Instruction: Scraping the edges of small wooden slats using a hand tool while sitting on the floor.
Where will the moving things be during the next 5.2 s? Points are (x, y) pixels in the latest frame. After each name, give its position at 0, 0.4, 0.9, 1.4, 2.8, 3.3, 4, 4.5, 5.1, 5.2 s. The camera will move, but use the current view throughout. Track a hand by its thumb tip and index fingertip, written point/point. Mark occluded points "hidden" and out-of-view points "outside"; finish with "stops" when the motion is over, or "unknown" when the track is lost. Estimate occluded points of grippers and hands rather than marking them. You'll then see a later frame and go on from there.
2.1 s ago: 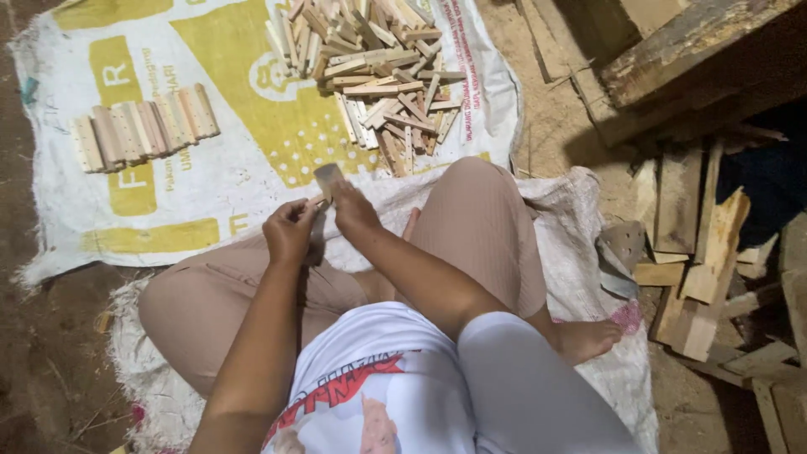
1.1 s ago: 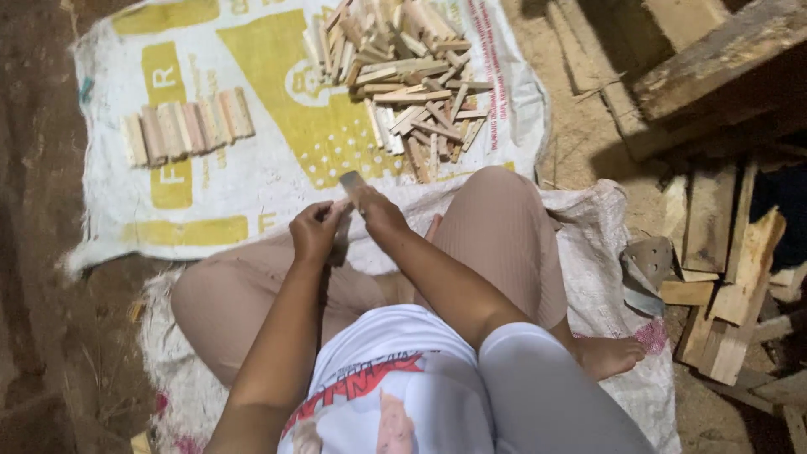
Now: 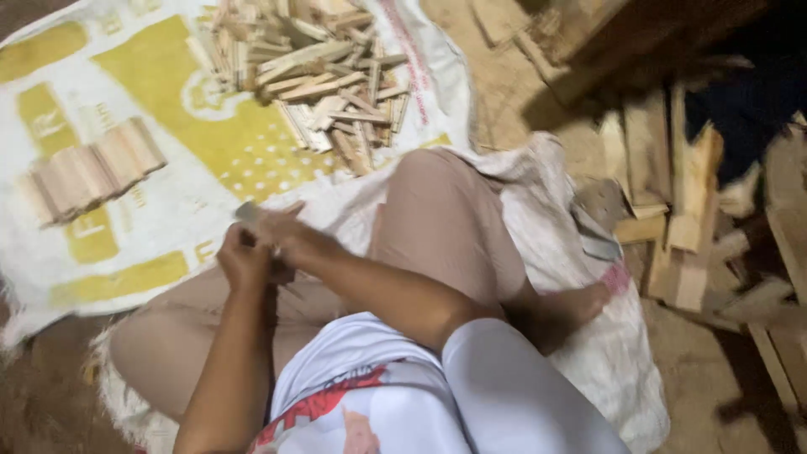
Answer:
flat grey hand scraping tool: (251, 214) (275, 201) (236, 227) (263, 204) (64, 161) (172, 200) (255, 235) (244, 214) (224, 237) (214, 260)
small pinkish wooden slat: (280, 216) (253, 229) (238, 233) (233, 244) outside outside outside outside hidden hidden
small tan wooden slat: hidden hidden hidden hidden hidden hidden (172, 121) (246, 236) (238, 249) (251, 237)
left hand: (264, 242)/(255, 237) (260, 234)/(251, 233) (254, 244)/(207, 221) (270, 233)/(217, 220) (96, 198)/(92, 204) (90, 189)/(87, 203) (174, 134)/(178, 132) (245, 251)/(236, 243) (249, 253)/(201, 231) (244, 255)/(198, 234)
right hand: (268, 230)/(257, 237) (292, 219)/(271, 201) (251, 230)/(248, 224) (272, 217)/(272, 208) (79, 172)/(82, 160) (193, 201)/(186, 191) (274, 250)/(258, 241) (259, 229)/(241, 219) (213, 246)/(225, 235) (232, 289)/(211, 257)

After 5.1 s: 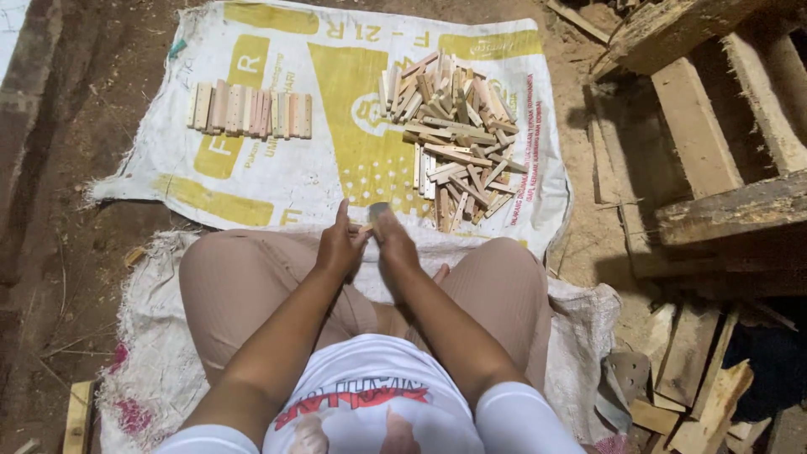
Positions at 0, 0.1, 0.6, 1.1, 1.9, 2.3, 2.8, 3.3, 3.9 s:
flat grey hand scraping tool: (381, 216) (362, 228) (368, 214) (388, 209) (388, 209) (358, 217) (385, 212) (385, 212) (391, 214)
left hand: (369, 238)/(346, 201) (362, 237)/(341, 202) (360, 234)/(343, 204) (368, 232)/(346, 199) (373, 236)/(350, 214) (362, 230)/(342, 205) (363, 232)/(341, 204) (368, 228)/(347, 202) (371, 230)/(360, 217)
right hand: (377, 217)/(376, 214) (361, 256)/(361, 224) (368, 242)/(370, 224) (383, 227)/(383, 217) (397, 239)/(392, 210) (369, 243)/(359, 216) (380, 221)/(386, 212) (381, 224)/(374, 224) (402, 247)/(395, 217)

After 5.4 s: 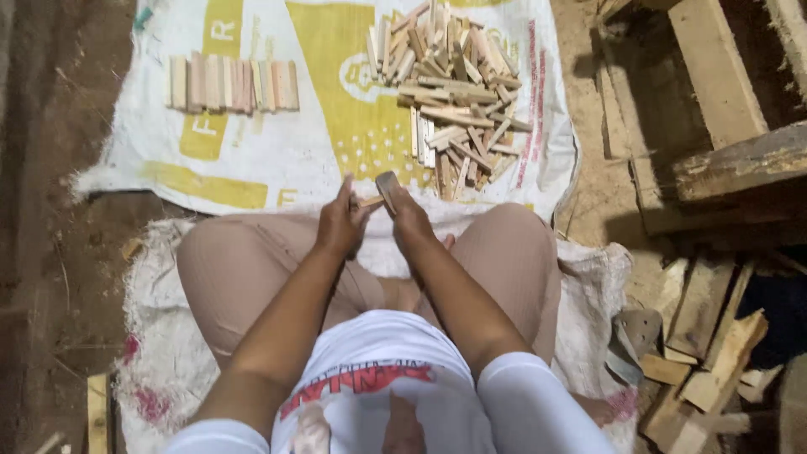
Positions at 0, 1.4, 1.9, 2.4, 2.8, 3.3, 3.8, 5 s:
flat grey hand scraping tool: (388, 188) (360, 203) (389, 185) (384, 188) (387, 183) (360, 197) (374, 144) (300, 116)
small tan wooden slat: (369, 202) (378, 205) (367, 202) (363, 200) (364, 199) (373, 203) (347, 166) (239, 99)
left hand: (368, 213)/(349, 176) (365, 211)/(340, 179) (362, 209)/(342, 173) (363, 211)/(345, 185) (364, 211)/(335, 180) (358, 215)/(340, 183) (339, 173)/(331, 166) (267, 119)/(252, 126)
right hand: (390, 185)/(397, 185) (374, 235)/(364, 205) (382, 183)/(385, 175) (398, 216)/(389, 186) (389, 192)/(387, 188) (368, 200)/(366, 205) (378, 164)/(378, 156) (320, 139)/(308, 119)

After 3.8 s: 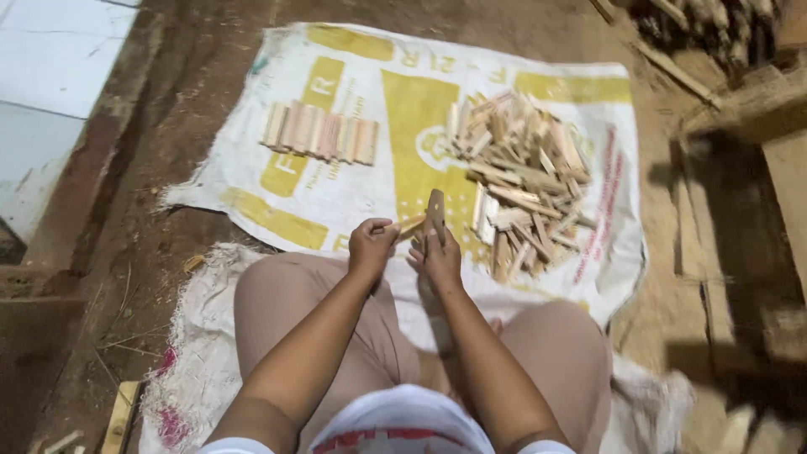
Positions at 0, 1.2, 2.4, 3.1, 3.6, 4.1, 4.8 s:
flat grey hand scraping tool: (435, 212) (374, 175) (504, 254) (424, 272) (450, 273) (426, 263) (452, 263)
small tan wooden slat: (406, 227) (322, 148) hidden hidden hidden hidden hidden
small pale wooden slat: hidden hidden (424, 263) (418, 266) (418, 273) (411, 273) (421, 268)
left hand: (397, 232)/(391, 224) (341, 169)/(327, 172) (414, 271)/(414, 262) (407, 276)/(408, 273) (416, 284)/(411, 274) (415, 285)/(410, 277) (413, 277)/(410, 270)
right hand: (435, 231)/(436, 223) (387, 198)/(380, 179) (512, 274)/(511, 244) (419, 303)/(412, 278) (448, 279)/(445, 271) (417, 271)/(413, 277) (445, 270)/(446, 267)

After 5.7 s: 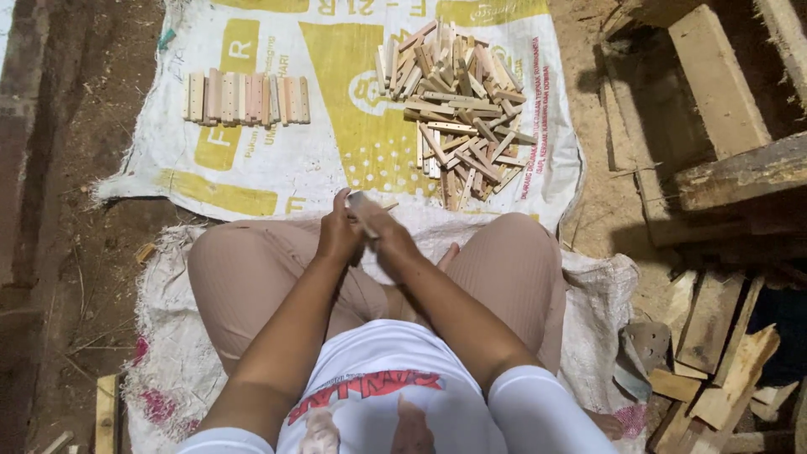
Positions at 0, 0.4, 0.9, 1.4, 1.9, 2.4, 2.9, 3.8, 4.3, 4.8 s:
flat grey hand scraping tool: (361, 208) (369, 204) (394, 196) (365, 207) (397, 198) (397, 203) (356, 202) (391, 202) (387, 198) (394, 199)
left hand: (366, 226)/(349, 190) (362, 220)/(344, 184) (370, 223)/(350, 186) (368, 225)/(353, 183) (369, 221)/(352, 201) (366, 212)/(352, 201) (357, 214)/(349, 199) (369, 227)/(346, 187) (370, 223)/(349, 184) (367, 225)/(351, 208)
right hand: (374, 213)/(366, 208) (372, 208)/(372, 204) (395, 212)/(395, 195) (377, 225)/(370, 212) (414, 224)/(400, 196) (409, 226)/(397, 200) (360, 234)/(357, 216) (393, 212)/(385, 217) (386, 201)/(380, 211) (406, 223)/(398, 200)

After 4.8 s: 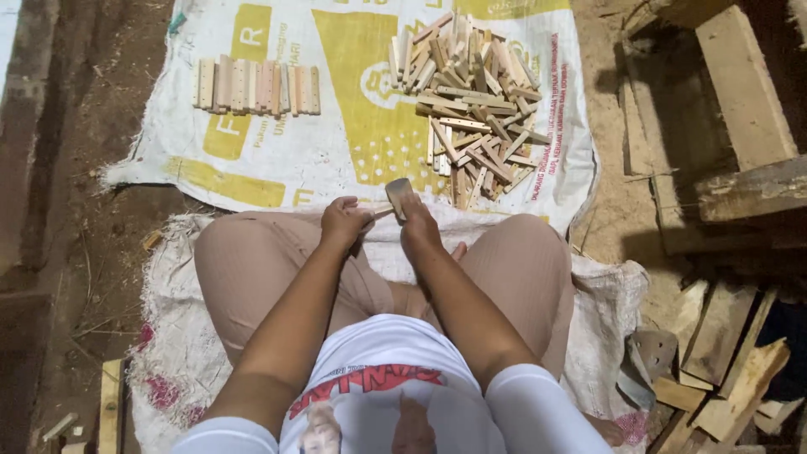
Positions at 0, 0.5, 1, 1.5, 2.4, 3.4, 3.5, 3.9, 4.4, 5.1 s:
flat grey hand scraping tool: (400, 194) (370, 200) (361, 203) (396, 194) (399, 194) (395, 192) (376, 196) (403, 183) (334, 109) (293, 75)
small pale wooden slat: (378, 212) (378, 203) (382, 204) (376, 208) (378, 205) (376, 203) (372, 204) (383, 207) (309, 134) (267, 97)
left hand: (372, 219)/(356, 202) (369, 212)/(363, 202) (363, 213)/(343, 175) (373, 219)/(345, 179) (375, 211)/(360, 193) (373, 213)/(358, 193) (371, 212)/(357, 191) (373, 217)/(368, 210) (307, 148)/(302, 145) (274, 113)/(267, 127)
right hand: (411, 219)/(404, 195) (370, 223)/(364, 206) (367, 224)/(370, 203) (403, 222)/(401, 195) (406, 217)/(403, 193) (397, 199)/(393, 193) (374, 201)/(373, 200) (408, 199)/(398, 180) (338, 125)/(339, 117) (299, 91)/(300, 91)

